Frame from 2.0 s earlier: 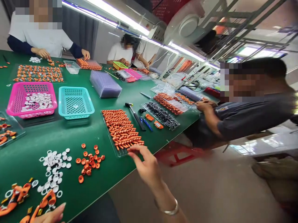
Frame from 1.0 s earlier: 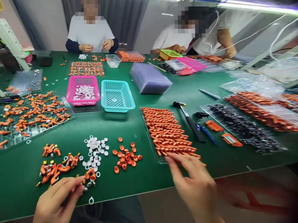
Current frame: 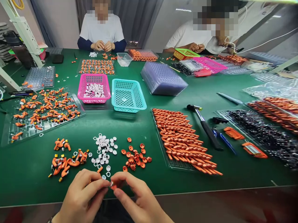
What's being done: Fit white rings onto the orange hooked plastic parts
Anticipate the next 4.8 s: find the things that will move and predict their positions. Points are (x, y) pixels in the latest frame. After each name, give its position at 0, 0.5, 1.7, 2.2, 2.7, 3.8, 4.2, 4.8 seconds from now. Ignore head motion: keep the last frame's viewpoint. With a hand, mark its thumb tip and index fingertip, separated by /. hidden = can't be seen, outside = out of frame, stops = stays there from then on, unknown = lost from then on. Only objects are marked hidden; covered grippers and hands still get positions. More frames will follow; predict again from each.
orange hooked plastic part: (113, 186) (110, 193) (123, 196) (114, 201) (136, 197) (125, 194) (124, 196) (124, 199)
left hand: (103, 186)/(111, 184) (103, 191)/(102, 199) (103, 193)/(107, 202) (103, 198)/(106, 207) (103, 176)/(101, 184) (116, 192)/(119, 191) (115, 194)/(116, 191) (114, 195)/(117, 197)
right hand: (116, 190)/(110, 184) (113, 194)/(105, 194) (112, 193)/(118, 199) (113, 194)/(116, 200) (129, 198)/(131, 201) (117, 192)/(121, 196) (116, 194)/(121, 199) (116, 198)/(122, 202)

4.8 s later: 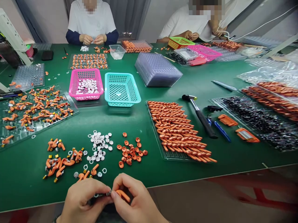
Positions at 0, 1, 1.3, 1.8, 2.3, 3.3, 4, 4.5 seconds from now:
orange hooked plastic part: (121, 195) (121, 193) (123, 195) (150, 184) (140, 187) (127, 194) stops
small white plastic ring: (108, 194) (112, 195) (113, 194) (138, 180) (127, 183) (115, 193) (116, 198) hidden
round orange cap: hidden hidden hidden (125, 158) (122, 168) (113, 193) (113, 198) (113, 200)
left hand: (109, 193)/(111, 195) (114, 195)/(103, 189) (115, 193)/(101, 194) (122, 161)/(125, 161) (121, 179)/(126, 179) (117, 200)/(115, 194) (118, 209)/(115, 197) (117, 206)/(115, 200)
right hand: (111, 195)/(117, 199) (117, 198)/(116, 193) (121, 197)/(118, 197) (143, 179)/(142, 188) (133, 184)/(131, 188) (117, 195)/(121, 198) (116, 197)/(111, 203) (108, 202)/(116, 202)

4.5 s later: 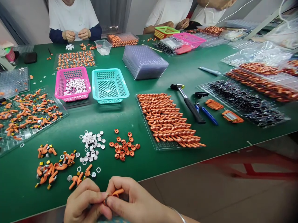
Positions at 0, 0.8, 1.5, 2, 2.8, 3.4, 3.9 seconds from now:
orange hooked plastic part: (116, 193) (117, 194) (104, 195) (104, 197) (108, 196) (110, 193) (108, 202)
round orange cap: (105, 201) (105, 204) (101, 196) (101, 197) (108, 195) (106, 194) (108, 198)
left hand: (108, 208)/(107, 201) (104, 204)/(108, 199) (106, 201)/(101, 192) (105, 200)/(105, 194) (112, 199)/(112, 192) (108, 198)/(109, 190) (108, 203)/(110, 191)
right hand: (99, 205)/(109, 203) (104, 202)/(109, 200) (110, 198)/(104, 198) (111, 196)/(102, 197) (110, 196)/(108, 200) (110, 199)/(106, 186) (111, 208)/(109, 189)

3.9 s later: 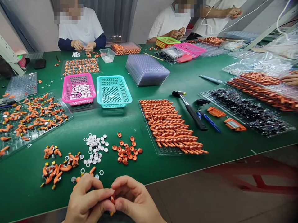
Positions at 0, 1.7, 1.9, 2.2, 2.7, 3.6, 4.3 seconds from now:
orange hooked plastic part: (112, 203) (113, 205) (113, 205) (112, 206) (111, 205) (119, 195) (108, 193)
round orange cap: (112, 199) (112, 202) (112, 201) (112, 202) (111, 202) (109, 199) (104, 192)
right hand: (116, 208)/(113, 190) (111, 210)/(110, 197) (110, 209)/(111, 198) (109, 210)/(111, 198) (112, 209)/(114, 198) (109, 200)/(109, 199) (110, 192)/(106, 191)

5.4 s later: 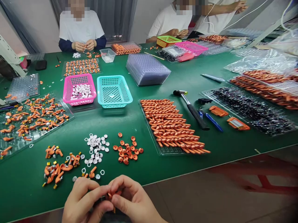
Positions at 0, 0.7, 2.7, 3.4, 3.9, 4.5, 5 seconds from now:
orange hooked plastic part: (112, 197) (114, 200) (125, 205) (111, 194) (111, 194) (111, 193) (110, 196)
round orange cap: (109, 195) (109, 191) hidden (108, 187) (115, 185) (114, 187) (110, 192)
left hand: (106, 201)/(109, 187) (109, 195)/(110, 197) (105, 205)/(117, 202) (96, 186)/(109, 184) (109, 188)/(107, 190) (114, 196)/(109, 198) (113, 195)/(106, 193)
right hand: (112, 199)/(112, 193) (112, 192)/(112, 193) (115, 203)/(113, 208) (112, 196)/(105, 191) (109, 205)/(112, 189) (107, 206)/(113, 191) (106, 206)/(111, 195)

